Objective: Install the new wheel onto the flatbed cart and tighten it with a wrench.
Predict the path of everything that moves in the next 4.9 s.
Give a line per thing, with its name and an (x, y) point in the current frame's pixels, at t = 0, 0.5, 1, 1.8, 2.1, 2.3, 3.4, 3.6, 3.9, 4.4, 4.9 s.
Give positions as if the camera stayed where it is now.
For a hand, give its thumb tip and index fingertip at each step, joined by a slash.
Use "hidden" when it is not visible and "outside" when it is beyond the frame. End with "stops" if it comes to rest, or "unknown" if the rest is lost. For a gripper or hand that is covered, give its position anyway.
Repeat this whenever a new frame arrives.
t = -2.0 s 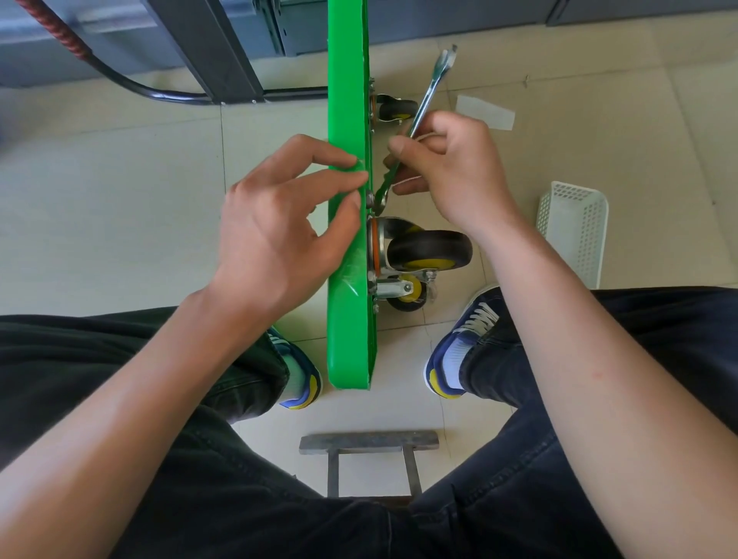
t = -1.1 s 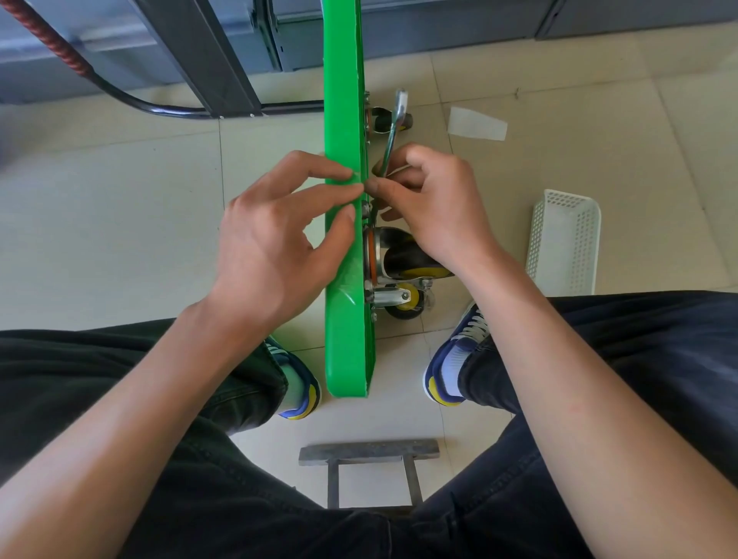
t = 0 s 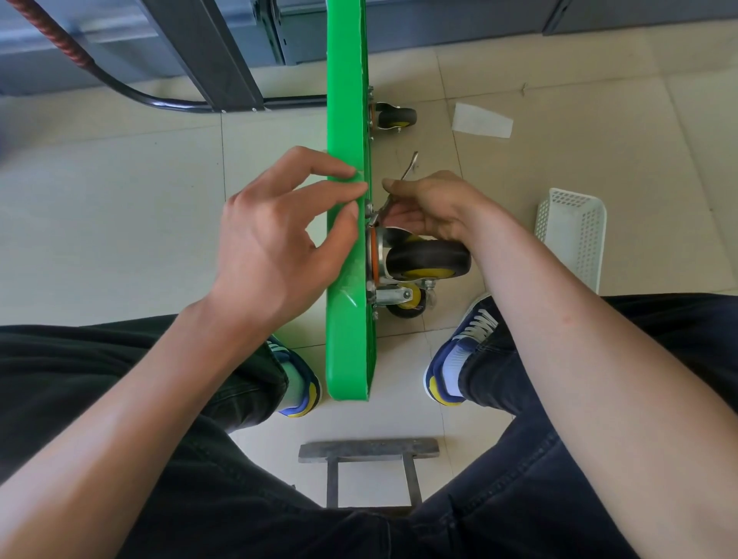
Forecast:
silver open-end wrench: (397, 189) (400, 136) (392, 143) (380, 166) (386, 192) (393, 207) (397, 157) (400, 151) (390, 139) (389, 156) (386, 201)
right hand: (383, 185)/(387, 202) (381, 157)/(389, 156) (376, 166)/(387, 169) (366, 170)/(375, 186) (372, 189)/(378, 206) (377, 201)/(379, 220) (374, 183)/(394, 182) (380, 170)/(394, 175) (373, 157)/(389, 168) (372, 167)/(382, 182) (371, 199)/(374, 213)

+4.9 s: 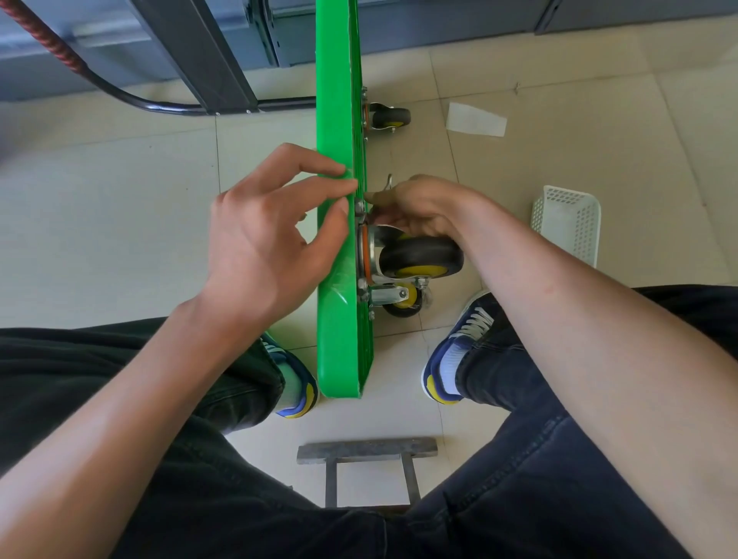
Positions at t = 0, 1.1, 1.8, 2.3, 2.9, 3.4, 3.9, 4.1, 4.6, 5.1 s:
silver open-end wrench: (379, 201) (402, 142) (389, 148) (382, 155) (387, 192) (394, 136) (378, 137) (379, 146) (375, 161) (380, 195)
left hand: (335, 192)/(349, 185) (337, 196)/(351, 183) (333, 212)/(350, 189) stops
right hand: (364, 199)/(367, 213) (379, 169)/(389, 165) (369, 170)/(383, 176) (364, 166)/(372, 180) (371, 193)/(376, 210) (373, 160)/(383, 162) (360, 164)/(380, 171) (361, 164)/(378, 173) (359, 167)/(368, 184) (368, 190)/(374, 210)

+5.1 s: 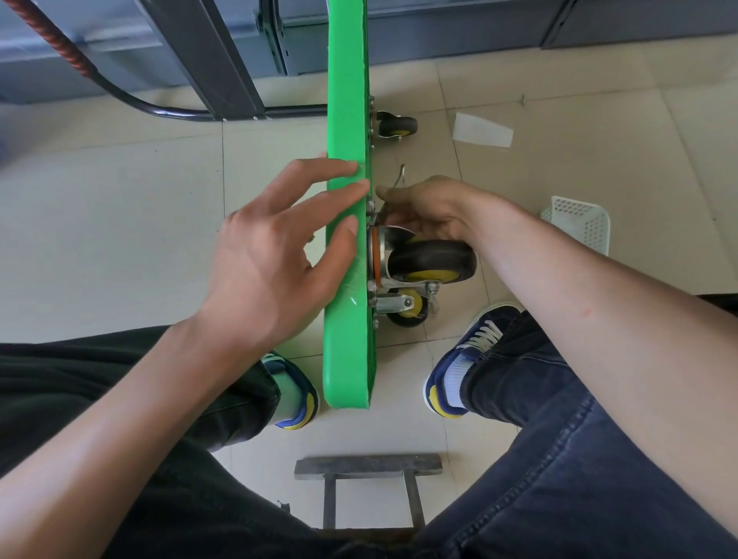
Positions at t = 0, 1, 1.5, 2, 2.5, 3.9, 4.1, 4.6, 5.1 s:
silver open-end wrench: (389, 198) (393, 144) (398, 141) (386, 144) (384, 158) (407, 139) (395, 140) (383, 144) (385, 169)
right hand: (376, 193)/(381, 214) (369, 174)/(385, 176) (379, 156)/(394, 168) (368, 153)/(379, 168) (368, 163)/(375, 179) (386, 164)/(394, 165) (375, 167)/(393, 172) (367, 166)/(380, 174) (368, 176)/(375, 192)

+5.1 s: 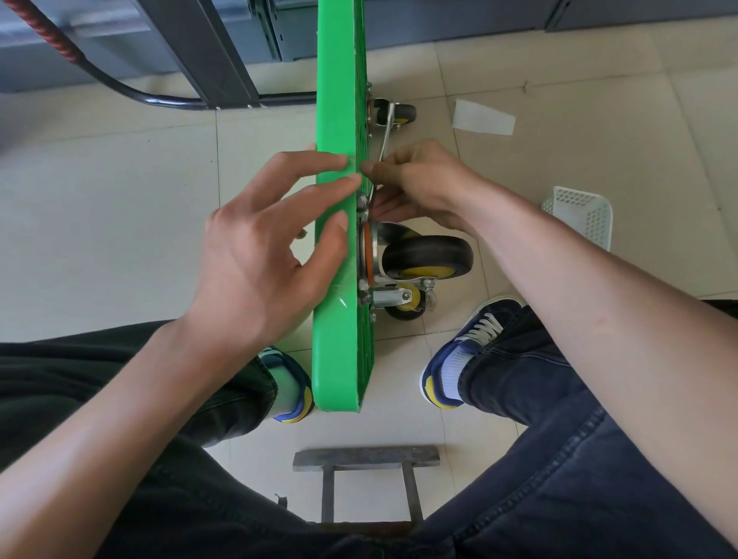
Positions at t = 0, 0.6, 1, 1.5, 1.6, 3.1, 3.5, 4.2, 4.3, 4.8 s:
silver open-end wrench: (381, 160) (390, 185) (414, 156) (390, 131) (382, 136) (387, 159) (390, 171) (397, 132) (386, 138) (388, 135)
right hand: (362, 167)/(370, 184) (375, 182)/(379, 199) (398, 157)/(402, 175) (369, 163)/(388, 168) (366, 172)/(380, 173) (365, 169)/(374, 183) (371, 177)/(377, 191) (374, 162)/(385, 161) (367, 170)/(378, 168) (366, 166)/(379, 170)

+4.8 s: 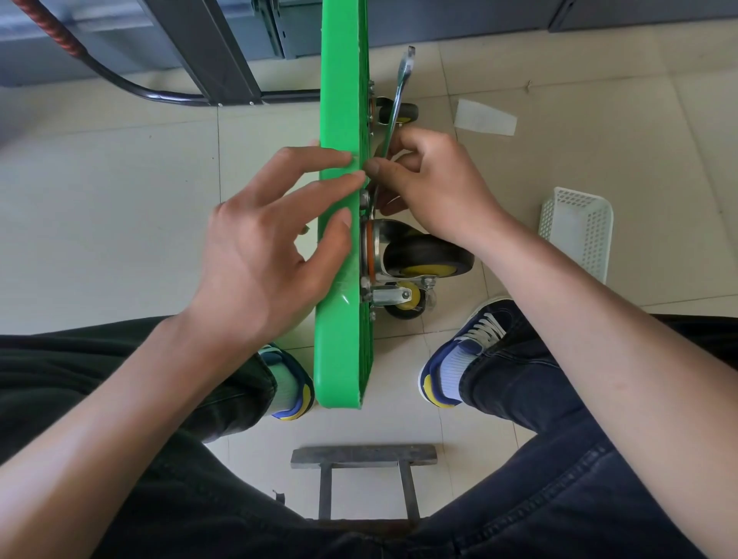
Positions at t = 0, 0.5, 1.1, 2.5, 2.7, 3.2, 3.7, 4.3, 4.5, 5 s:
silver open-end wrench: (390, 134) (390, 165) (402, 125) (384, 133) (382, 136) (383, 145) (384, 144) (446, 111) (504, 129) (559, 293)
green flatbed cart: (344, 175) (343, 174) (346, 173) (343, 174) (342, 173) (343, 173) (347, 168) (346, 149) (344, 160) (406, 285)
left hand: (335, 205)/(356, 178) (336, 205)/(356, 179) (337, 204)/(357, 179) (337, 205)/(357, 178) (336, 205)/(356, 180) (335, 205)/(356, 180) (340, 204)/(357, 177) (343, 234)/(360, 202) (346, 287)/(361, 255) (478, 431)/(508, 412)
right hand: (368, 165)/(380, 169) (371, 174)/(377, 200) (380, 149)/(395, 165) (360, 152)/(375, 183) (362, 150)/(371, 183) (362, 148)/(366, 179) (365, 150)/(367, 179) (409, 128)/(408, 138) (453, 142)/(451, 142) (529, 284)/(546, 272)

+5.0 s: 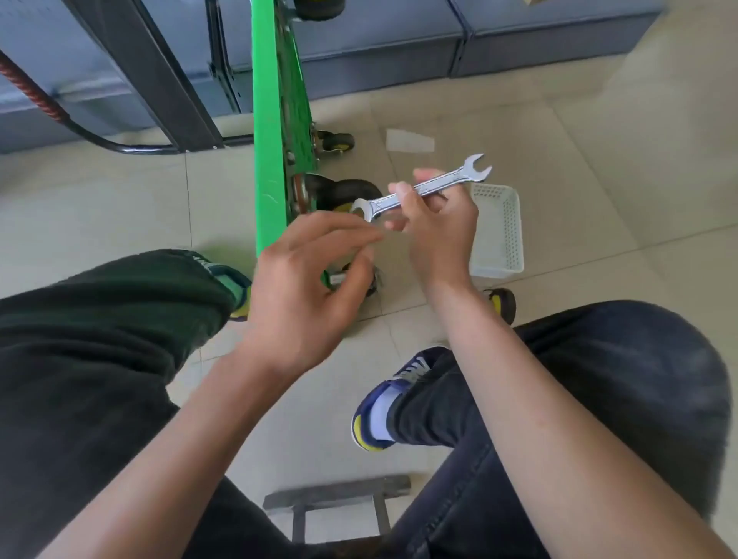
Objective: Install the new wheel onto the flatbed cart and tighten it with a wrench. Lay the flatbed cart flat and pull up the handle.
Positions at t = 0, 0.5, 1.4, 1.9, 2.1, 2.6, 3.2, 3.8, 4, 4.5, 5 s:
silver open-end wrench: (422, 188) (468, 258) (455, 305) (449, 310) (448, 309) (447, 311) (448, 320) (448, 320) (448, 320) hidden hidden
left hand: (359, 244)/(378, 233) (426, 277)/(431, 273) (456, 303)/(462, 301) (441, 313)/(444, 308) (439, 318)/(439, 311) (429, 321)/(427, 314) (415, 309)/(412, 297) (373, 298)/(374, 280) (343, 302)/(349, 293) (304, 309)/(337, 315) (300, 279)/(317, 271)
right hand: (405, 188)/(414, 178) (479, 251)/(466, 251) (456, 323)/(459, 315) (456, 335)/(457, 324) (456, 337)/(457, 324) (456, 333)/(454, 322) (463, 301)/(461, 303) (430, 267)/(427, 242) (383, 259)/(378, 227) (264, 269)/(276, 208) (269, 257)/(264, 200)

